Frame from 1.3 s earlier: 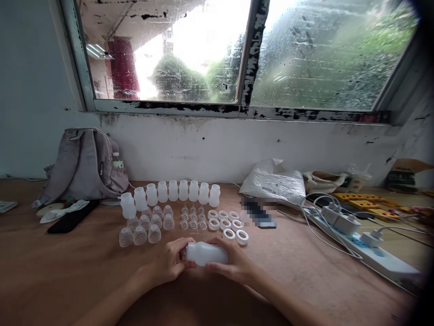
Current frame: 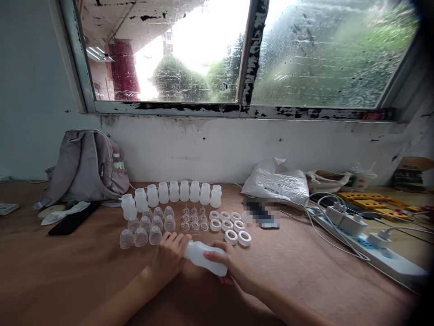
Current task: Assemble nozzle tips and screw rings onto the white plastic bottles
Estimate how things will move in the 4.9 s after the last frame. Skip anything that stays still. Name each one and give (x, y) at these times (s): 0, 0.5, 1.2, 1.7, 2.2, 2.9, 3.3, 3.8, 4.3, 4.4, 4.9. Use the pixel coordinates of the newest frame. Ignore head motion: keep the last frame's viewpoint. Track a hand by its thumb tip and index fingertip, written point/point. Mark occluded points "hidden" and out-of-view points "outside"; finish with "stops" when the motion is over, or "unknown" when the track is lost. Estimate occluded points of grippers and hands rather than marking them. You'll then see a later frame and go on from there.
white plastic bottle: (208, 259) (219, 239) (218, 241) (213, 249) (214, 251) (213, 253) (214, 259) (212, 259) (206, 254) (206, 256) (212, 240)
white screw ring with clear nozzle tip: (188, 249) (204, 223) (200, 227) (194, 239) (193, 243) (193, 247) (192, 254) (191, 251) (191, 232) (191, 234) (215, 225)
clear dome cap: (155, 235) (155, 231) (180, 239) (177, 234) (185, 241) (185, 245) (185, 252) (183, 249) (188, 228) (188, 229) (216, 222)
left hand: (184, 249)/(189, 242) (159, 235)/(164, 223) (173, 224)/(180, 231) (169, 224)/(177, 226) (188, 241)/(188, 236) (189, 242)/(189, 243) (190, 251)/(188, 247) (189, 248)/(184, 239) (186, 241)/(181, 224) (190, 247)/(184, 227) (193, 250)/(192, 242)
right hand: (206, 252)/(206, 250) (221, 228)/(216, 235) (219, 234)/(216, 232) (214, 244)/(212, 242) (213, 248)/(211, 245) (211, 255)/(211, 249) (210, 264)/(210, 254) (208, 265)/(205, 251) (207, 262)/(201, 245) (206, 268)/(201, 248) (212, 249)/(212, 227)

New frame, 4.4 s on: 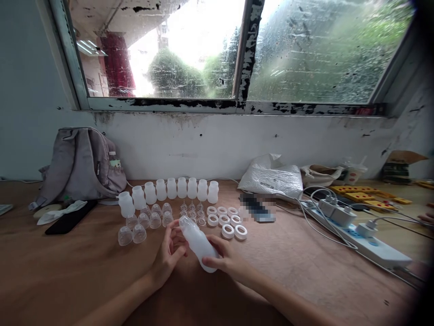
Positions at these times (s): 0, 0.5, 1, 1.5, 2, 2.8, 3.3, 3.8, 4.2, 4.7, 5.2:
white plastic bottle: (203, 249) (208, 233) (228, 193) stops
white screw ring with clear nozzle tip: (189, 229) (212, 219) (229, 183) stops
clear dome cap: (185, 224) (212, 216) (230, 179) stops
clear nozzle tip: (183, 222) (183, 222) (183, 222) (183, 222) (183, 222) (183, 222) (183, 222) (184, 223) (197, 242) stops
white screw ring: (228, 231) (228, 231) (228, 231) (228, 231) (228, 231) (228, 231) (226, 228) (226, 227) (227, 228) (213, 224) (197, 242)
left hand: (187, 241)/(181, 223) (191, 244)/(190, 236) (190, 244)/(190, 239) (170, 226)/(174, 217) (169, 228)/(173, 212) (171, 230)/(177, 219) (174, 230)/(181, 220) (192, 234)/(194, 229) (196, 256)/(203, 249) (194, 254)/(196, 254) (189, 247)/(187, 251)
right hand: (204, 260)/(198, 242) (209, 243)/(209, 222) (225, 198)/(228, 193) (225, 199)/(226, 194) (222, 194)/(228, 185) (226, 196)/(227, 186) (226, 220)/(221, 217) (223, 230)/(221, 221) (225, 230)/(227, 220) (214, 232)/(212, 219) (201, 250)/(195, 236)

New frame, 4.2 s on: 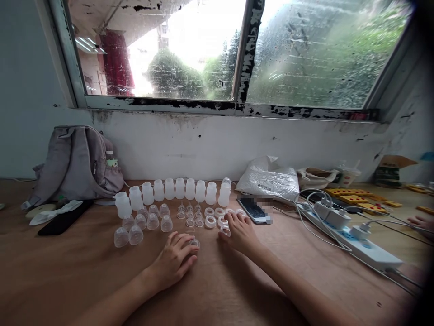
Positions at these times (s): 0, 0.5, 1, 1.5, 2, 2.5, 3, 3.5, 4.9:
clear nozzle tip: (194, 244) (194, 247) (193, 245) (193, 247) (196, 248) (195, 234) (193, 226) (191, 227) (188, 222)
white screw ring: (224, 230) (210, 226) (195, 244) (195, 246) (197, 247) (195, 232) (193, 225) (192, 226) (190, 222)
left hand: (193, 258)/(200, 251) (191, 256)/(193, 256) (186, 249)/(183, 253) (187, 252)/(189, 251) (193, 260)/(201, 245) (196, 238)/(200, 225) (193, 229)/(196, 221) (191, 233)/(196, 223) (187, 218)/(189, 221)
right hand: (222, 231)/(224, 222) (211, 234)/(209, 221) (198, 252)/(192, 238) (197, 254)/(193, 239) (202, 257)/(194, 239) (200, 236)/(198, 224) (196, 227)/(192, 221) (195, 230)/(191, 219) (201, 214)/(198, 206)

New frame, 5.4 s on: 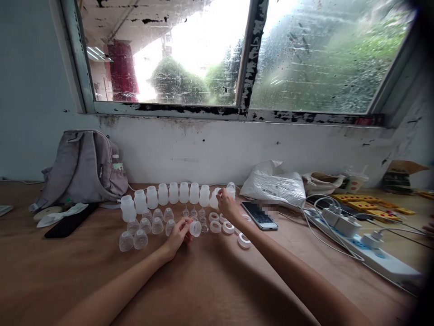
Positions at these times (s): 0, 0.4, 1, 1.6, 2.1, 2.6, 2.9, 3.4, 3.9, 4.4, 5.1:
clear nozzle tip: (193, 228) (190, 231) (194, 228) (195, 233) (196, 236) (194, 242) hidden hidden hidden (201, 232) (193, 245)
white screw ring: (195, 229) (193, 231) (197, 229) (200, 234) (203, 237) (199, 243) (199, 240) (200, 238) (206, 232) (207, 237) (198, 254)
white plastic bottle: (215, 198) (216, 232) (216, 236) (216, 239) (219, 240) (217, 247) (216, 244) (218, 242) (222, 243) (227, 257) (216, 284)
left hand: (192, 221)/(194, 225) (189, 220)/(191, 232) (194, 223)/(194, 227) (199, 230)/(197, 229) (200, 238)/(198, 233) (199, 230)/(193, 246) (200, 228)/(195, 243) (199, 225)/(197, 240) (201, 235)/(203, 233) (207, 240)/(205, 225) (210, 251)/(205, 250)
right hand: (219, 196)/(218, 194) (221, 216)/(222, 217) (213, 247)/(215, 230) (214, 249)/(215, 231) (215, 253)/(215, 232) (215, 259)/(213, 236) (214, 253)/(213, 233) (215, 251)/(214, 231) (216, 247)/(219, 238) (219, 238)/(212, 258) (209, 298)/(200, 274)

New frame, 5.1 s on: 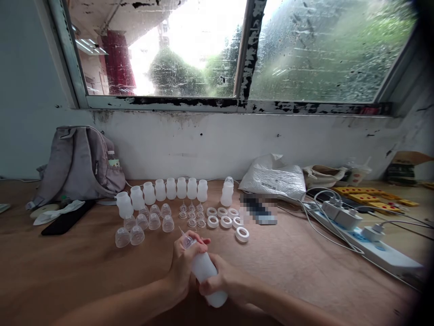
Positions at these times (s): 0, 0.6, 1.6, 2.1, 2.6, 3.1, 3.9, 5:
clear nozzle tip: (187, 241) (195, 223) (210, 222) (208, 198) (193, 213) (189, 220) (187, 215) (189, 220)
white screw ring: (193, 249) (199, 231) (208, 226) (210, 207) (202, 215) (198, 222) (196, 218) (197, 222)
white plastic bottle: (209, 280) (210, 253) (205, 236) (215, 224) (222, 221) (219, 228) (217, 223) (218, 230)
clear dome cap: (165, 210) (165, 210) (165, 210) (165, 209) (181, 212) (189, 220) (188, 216) (190, 220)
left hand: (205, 246)/(200, 245) (208, 233)/(207, 230) (204, 246)/(205, 233) (171, 224)/(173, 215) (178, 211)/(178, 207) (186, 215)/(185, 219) (185, 213)/(185, 217) (191, 221)/(185, 220)
right hand: (203, 293)/(194, 269) (207, 247)/(200, 233) (202, 255)/(202, 235) (212, 233)/(213, 220) (223, 224)/(224, 218) (223, 233)/(222, 223) (222, 228)/(219, 218) (224, 221)/(223, 230)

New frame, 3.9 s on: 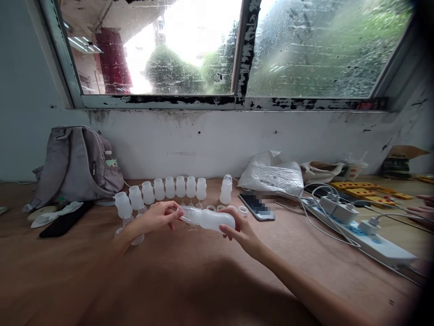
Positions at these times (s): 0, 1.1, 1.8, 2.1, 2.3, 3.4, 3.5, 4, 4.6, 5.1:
clear nozzle tip: (186, 214) (187, 219) (191, 224) (189, 216) (196, 212) (208, 188) (212, 180) hidden hidden hidden
white screw ring: (195, 216) (196, 221) (199, 226) (195, 220) (197, 223) (207, 195) (210, 185) (214, 183) stops
white plastic bottle: (216, 221) (217, 227) (219, 234) (214, 233) (200, 246) (203, 209) (207, 197) (212, 192) stops
clear dome cap: (187, 215) (189, 219) (192, 224) (190, 217) (196, 213) (208, 188) (211, 180) (215, 177) stops
left hand: (184, 212)/(184, 215) (190, 220)/(184, 219) (194, 229)/(189, 225) (191, 219)/(191, 215) (193, 215)/(196, 203) (167, 204)/(161, 204) (164, 207)/(159, 205) (162, 207)/(159, 203) (169, 210)/(166, 207) (189, 219)/(187, 221)
right hand: (221, 225)/(218, 216) (223, 219)/(222, 228) (226, 223)/(222, 229) (219, 230)/(216, 232) (198, 258)/(195, 240) (203, 188)/(206, 187) (208, 178)/(210, 178) (213, 176)/(214, 176) (214, 174)/(217, 173) (213, 178)/(213, 178)

